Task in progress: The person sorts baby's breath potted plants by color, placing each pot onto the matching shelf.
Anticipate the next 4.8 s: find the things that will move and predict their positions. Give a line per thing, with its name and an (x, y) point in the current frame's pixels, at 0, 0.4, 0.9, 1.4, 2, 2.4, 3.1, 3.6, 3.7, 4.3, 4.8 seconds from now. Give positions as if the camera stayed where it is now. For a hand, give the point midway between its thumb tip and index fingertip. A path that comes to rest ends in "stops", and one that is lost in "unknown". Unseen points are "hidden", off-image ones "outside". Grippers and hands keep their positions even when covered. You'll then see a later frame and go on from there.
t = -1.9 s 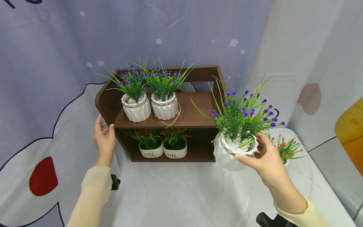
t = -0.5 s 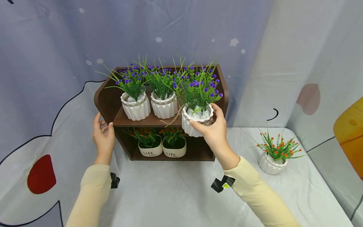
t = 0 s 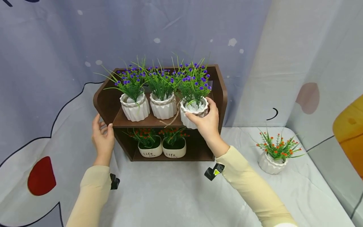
purple-flowered plant in white ribbed pot: (194, 101) (194, 98) (192, 95) stops
right hand: (195, 105) (195, 101) (193, 99) (194, 99) (194, 109) (206, 121) (244, 139) (264, 155) (267, 159) (274, 164) (278, 160)

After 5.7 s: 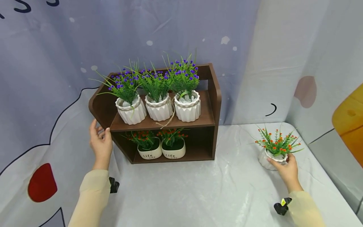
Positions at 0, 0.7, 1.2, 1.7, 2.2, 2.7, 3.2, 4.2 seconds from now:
orange-flowered plant in white ribbed pot: (276, 151) (275, 151) (276, 152) (276, 154) (273, 155) (257, 159) (237, 165) (202, 165)
right hand: (274, 155) (272, 155) (273, 156) (274, 157) (271, 155) (255, 160) (235, 165) (203, 164)

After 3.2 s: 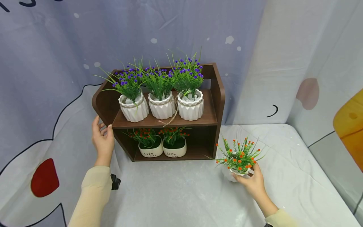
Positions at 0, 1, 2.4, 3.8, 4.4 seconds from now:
orange-flowered plant in white ribbed pot: (239, 165) (205, 164) (196, 146) (193, 141) (194, 141)
right hand: (236, 165) (205, 164) (195, 147) (194, 142) (195, 142)

